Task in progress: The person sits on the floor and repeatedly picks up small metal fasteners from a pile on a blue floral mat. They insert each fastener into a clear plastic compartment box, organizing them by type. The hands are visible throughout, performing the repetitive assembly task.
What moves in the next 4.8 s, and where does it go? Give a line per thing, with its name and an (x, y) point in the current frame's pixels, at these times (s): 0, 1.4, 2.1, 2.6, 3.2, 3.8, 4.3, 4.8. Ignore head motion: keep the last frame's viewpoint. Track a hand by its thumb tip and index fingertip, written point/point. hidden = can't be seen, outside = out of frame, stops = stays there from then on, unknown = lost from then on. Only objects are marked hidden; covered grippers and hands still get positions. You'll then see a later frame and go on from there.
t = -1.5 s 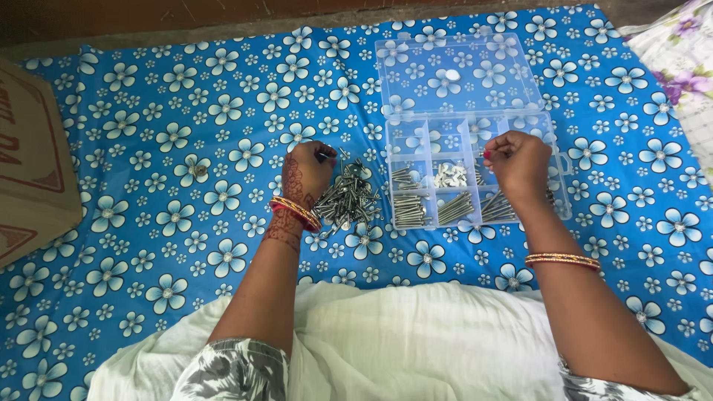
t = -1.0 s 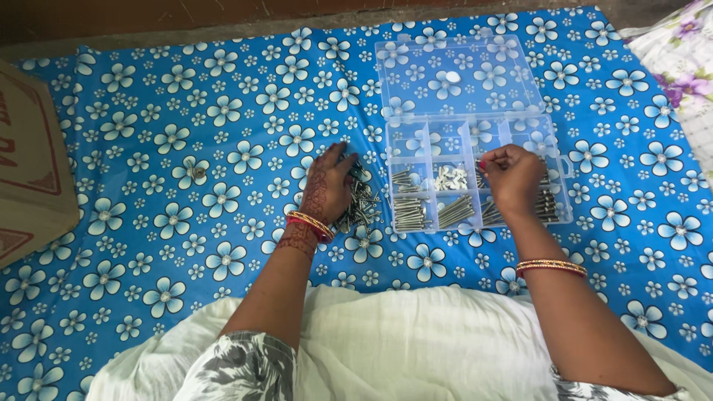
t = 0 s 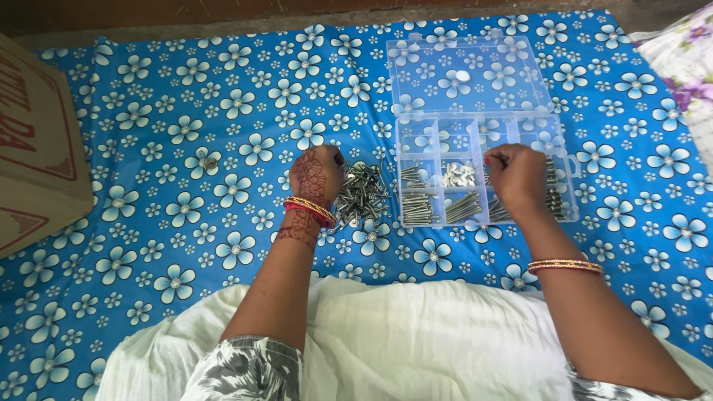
left hand: (340, 166)/(338, 163) (432, 161)/(438, 161) (436, 150)/(433, 153) (440, 157)/(442, 156) (439, 149)/(432, 148) (441, 155)/(434, 158) (440, 151)/(434, 156) (403, 147)/(416, 132)
right hand: (489, 158)/(488, 155) (454, 157)/(444, 148) (453, 156)/(448, 149) (457, 147)/(454, 153) (457, 144)/(444, 150) (457, 151)/(448, 149) (456, 148)/(447, 157) (436, 171)/(434, 167)

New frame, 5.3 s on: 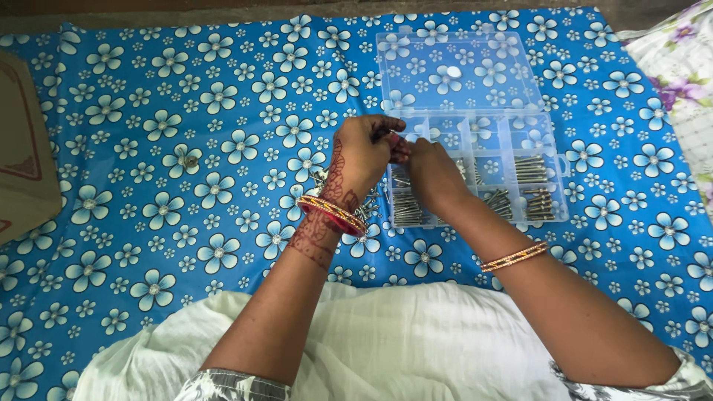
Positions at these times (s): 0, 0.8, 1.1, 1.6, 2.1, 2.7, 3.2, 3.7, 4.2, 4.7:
small metal screws: hidden (434, 152) (424, 145) (425, 140) (425, 139) (457, 134) hidden hidden hidden hidden
left hand: (400, 132)/(408, 126) (430, 152)/(436, 135) (418, 148)/(426, 144) (415, 143)/(421, 141) (417, 136)/(420, 138) (420, 145)/(413, 137) (372, 156)/(361, 145) (365, 171)/(348, 153) stops
right hand: (415, 164)/(410, 158) (445, 158)/(437, 153) (435, 144)/(426, 153) (435, 143)/(430, 138) (436, 143)/(429, 136) (466, 140)/(463, 131) (499, 166)/(492, 162) (501, 173)/(493, 169) (503, 172)/(492, 166) (497, 174)/(510, 171)

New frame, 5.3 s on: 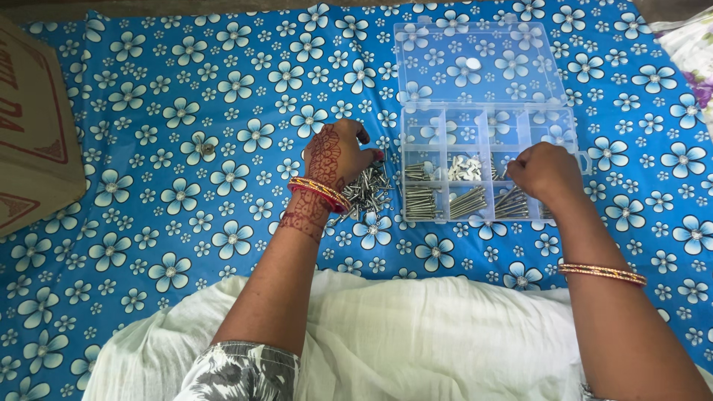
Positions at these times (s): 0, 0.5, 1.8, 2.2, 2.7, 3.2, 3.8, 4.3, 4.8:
left hand: (384, 159)/(365, 143) (368, 163)/(350, 147) (344, 166)/(348, 158) (359, 178)/(349, 166) (343, 166)/(338, 158) (395, 152)/(396, 143) (432, 158)/(435, 155) (443, 162)/(442, 161) (446, 157)/(442, 162)
right hand: (508, 168)/(519, 171) (508, 172)/(506, 173) (477, 199)/(470, 189) (485, 177)/(479, 166) (521, 149)/(515, 143) (457, 169)/(450, 147) (448, 171)/(444, 160) (457, 161)/(449, 163) (461, 158)/(456, 153)

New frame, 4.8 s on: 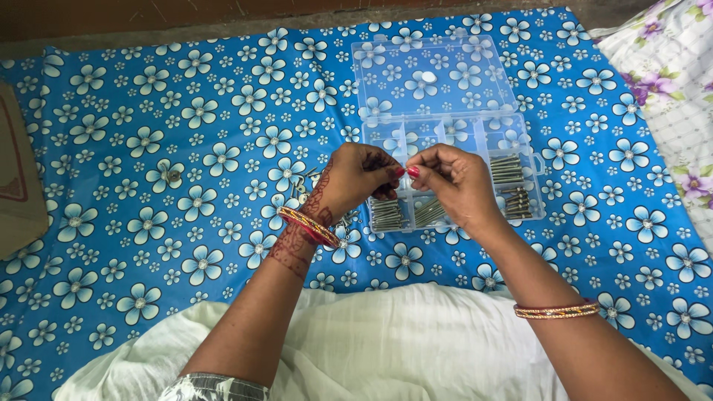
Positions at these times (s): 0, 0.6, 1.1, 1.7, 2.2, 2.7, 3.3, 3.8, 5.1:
small metal screws: (404, 168) (403, 167) (403, 170) (463, 175) hidden hidden hidden hidden hidden
left hand: (401, 170)/(399, 174) (401, 167)/(399, 170) (399, 162)/(394, 175) (374, 168)/(363, 170) (355, 177)/(340, 170) (317, 210)/(305, 194) (306, 187)/(303, 183) (312, 187)/(304, 182) (313, 180)/(306, 178)
right hand: (415, 170)/(410, 165) (413, 171)/(407, 165) (412, 175)/(405, 168) (472, 170)/(465, 170) (470, 172)/(462, 173) (464, 169)/(459, 158) (434, 197)/(432, 189) (436, 178)/(435, 172) (433, 181)/(429, 175)

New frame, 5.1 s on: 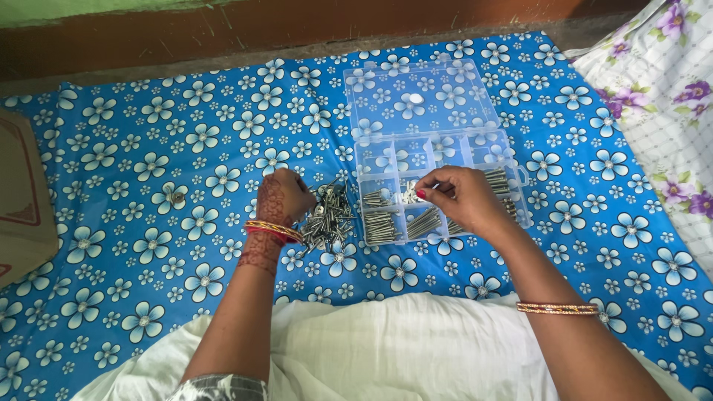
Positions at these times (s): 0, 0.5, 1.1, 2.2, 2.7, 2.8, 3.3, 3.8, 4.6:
small metal screws: hidden (383, 202) (391, 192) (395, 187) (396, 185) (394, 188) (390, 193) hidden hidden
left hand: (309, 198)/(303, 195) (375, 200)/(378, 205) (386, 189)/(389, 188) (387, 189)/(389, 187) (388, 187)/(387, 195) (390, 185)/(389, 198) (390, 189)/(386, 195) (378, 189)/(384, 185) (376, 186)/(384, 183)
right hand: (421, 194)/(417, 189) (392, 205)/(384, 196) (403, 191)/(396, 196) (403, 186)/(396, 190) (403, 190)/(395, 183) (401, 190)/(395, 184) (398, 199)/(394, 192) (464, 182)/(460, 179) (460, 184)/(455, 185)

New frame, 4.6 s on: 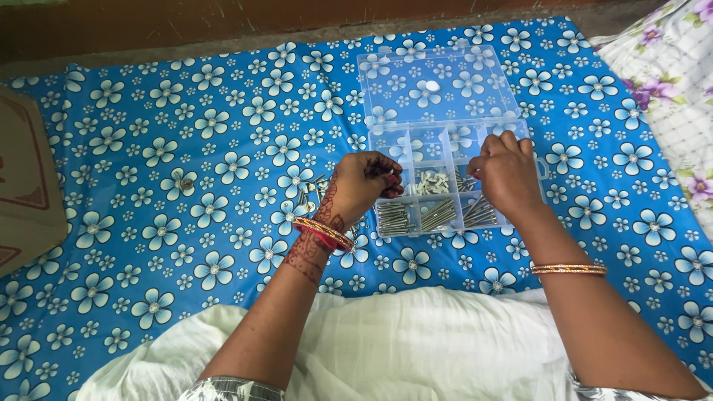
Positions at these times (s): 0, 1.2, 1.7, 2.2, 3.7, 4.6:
small metal screws: hidden hidden hidden (391, 165) (399, 153) hidden
left hand: (391, 176)/(399, 173) (389, 172)/(395, 169) (384, 177)/(392, 167) (385, 156)/(385, 142) (395, 155)/(395, 154) (336, 165)/(328, 160)
right hand: (477, 176)/(471, 176) (476, 188)/(471, 178) (473, 179)/(467, 170) (406, 168)/(398, 156) (410, 150)/(405, 150) (474, 167)/(471, 168)

